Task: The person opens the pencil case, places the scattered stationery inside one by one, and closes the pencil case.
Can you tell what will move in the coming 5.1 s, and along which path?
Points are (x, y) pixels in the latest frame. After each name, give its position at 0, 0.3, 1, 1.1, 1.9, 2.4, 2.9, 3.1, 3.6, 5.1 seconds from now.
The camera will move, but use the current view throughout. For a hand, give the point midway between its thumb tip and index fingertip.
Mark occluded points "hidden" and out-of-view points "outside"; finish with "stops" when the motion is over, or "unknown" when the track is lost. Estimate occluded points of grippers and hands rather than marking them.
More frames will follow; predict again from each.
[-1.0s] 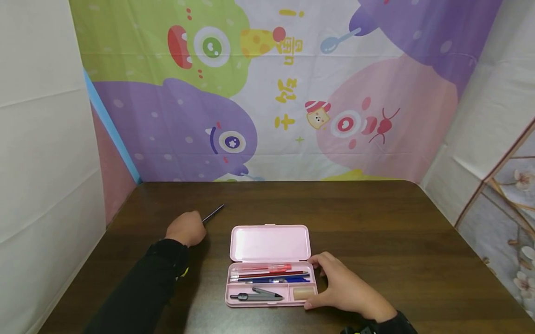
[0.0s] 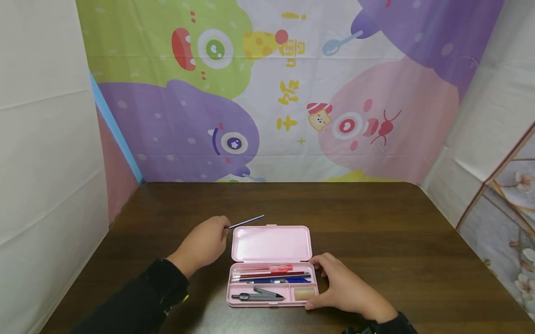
dark blue striped pencil: (236, 225) (254, 240) (275, 261) (275, 263) (274, 269) (276, 272) (276, 275) (275, 275) stops
left hand: (228, 228) (244, 241) (264, 259) (265, 261) (264, 264) (268, 269) (268, 269) (266, 268) (262, 259) (245, 219)

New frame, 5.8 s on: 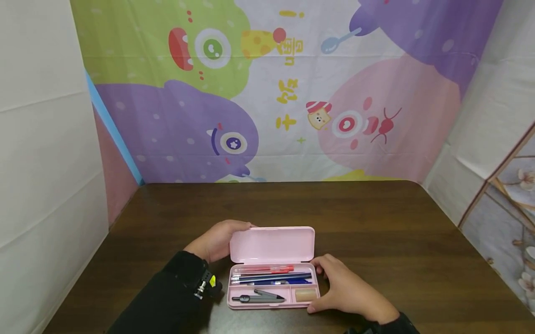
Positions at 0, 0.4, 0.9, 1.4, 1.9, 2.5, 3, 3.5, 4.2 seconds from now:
left hand: (254, 226) (254, 230) (255, 237) (256, 243) (261, 257) (263, 271) (264, 279) (264, 283) (268, 285)

